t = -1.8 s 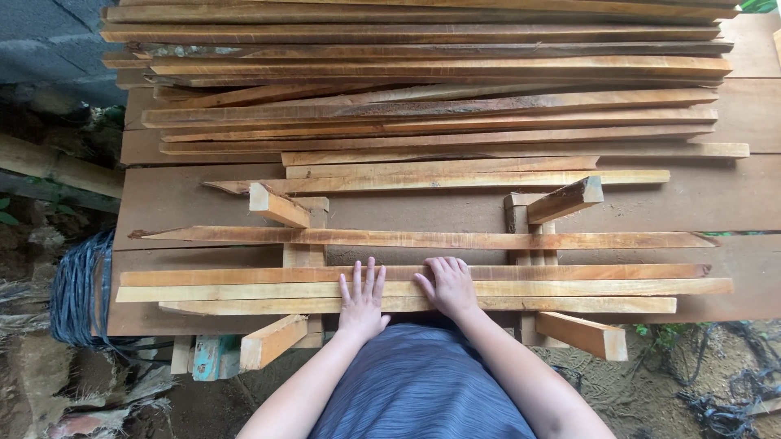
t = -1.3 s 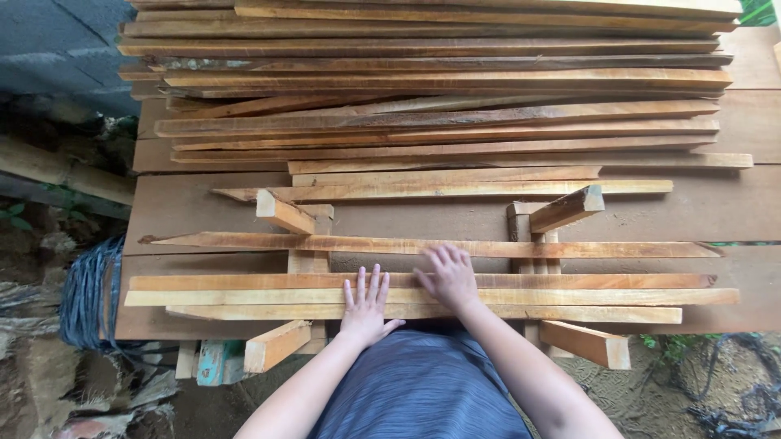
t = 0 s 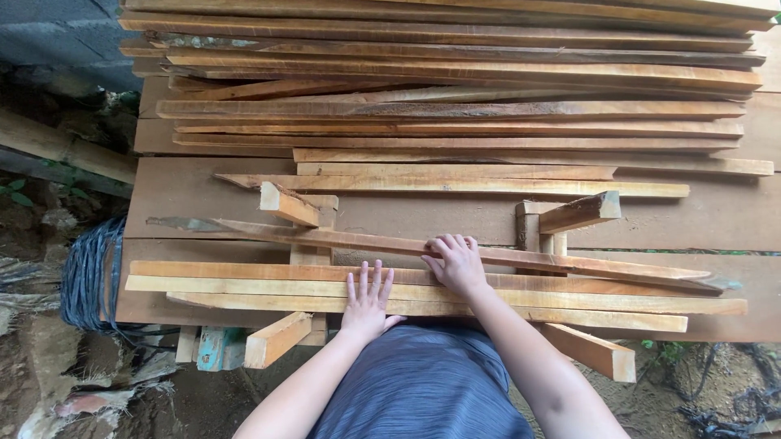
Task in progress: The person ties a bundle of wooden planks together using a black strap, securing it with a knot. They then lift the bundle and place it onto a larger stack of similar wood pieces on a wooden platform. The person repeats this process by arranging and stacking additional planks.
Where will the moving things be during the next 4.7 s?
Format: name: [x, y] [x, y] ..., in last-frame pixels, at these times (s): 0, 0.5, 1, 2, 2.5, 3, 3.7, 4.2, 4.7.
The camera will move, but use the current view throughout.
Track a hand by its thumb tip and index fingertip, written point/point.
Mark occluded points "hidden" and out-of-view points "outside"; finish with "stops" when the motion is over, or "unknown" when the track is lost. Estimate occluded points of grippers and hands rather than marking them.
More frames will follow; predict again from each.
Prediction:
left hand: [404, 320]/[390, 270] [405, 320]/[392, 270] [405, 320]/[392, 269] [404, 316]/[393, 267] [395, 319]/[393, 267] [394, 319]/[387, 252] stops
right hand: [424, 258]/[430, 243] [420, 245]/[426, 238] [417, 262]/[425, 253] [415, 252]/[426, 239] [408, 267]/[430, 258] [408, 269]/[430, 261] [429, 281]/[462, 241] [429, 272]/[460, 264] [433, 268]/[460, 241]

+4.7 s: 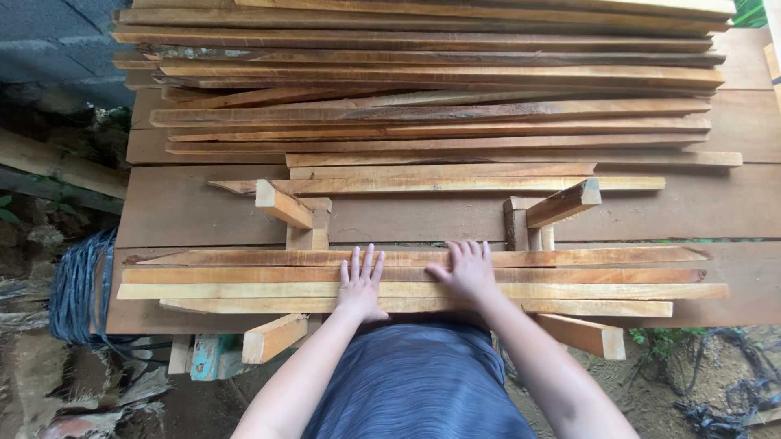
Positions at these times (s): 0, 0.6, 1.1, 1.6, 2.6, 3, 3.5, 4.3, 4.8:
pointed reddish-brown plank with bark tips: [421, 259] [419, 259] [421, 261] [417, 257] [408, 271] [427, 298] [425, 300] [428, 307] [428, 307]
long pale yellow plank: [421, 290] [421, 290] [421, 290] [418, 286] [427, 261] stops
shorter pale plank with tapered end: [416, 306] [416, 306] [416, 306] [413, 301] [421, 266] [421, 266] [421, 266] [422, 270] [425, 238]
left hand: [387, 321]/[380, 251] [387, 321]/[380, 252] [386, 320]/[382, 254] [400, 318]/[404, 283] [435, 323]/[438, 308] [384, 309]/[383, 287] [389, 311]/[380, 292] [363, 282]/[368, 262] [375, 246]/[366, 219]
right hand: [426, 266]/[452, 239] [429, 264]/[450, 250] [429, 262]/[452, 252] [422, 263]/[438, 246] [430, 279]/[436, 268] [432, 309]/[437, 288] [425, 313]/[438, 290] [460, 286]/[460, 263] [454, 248]/[466, 224]

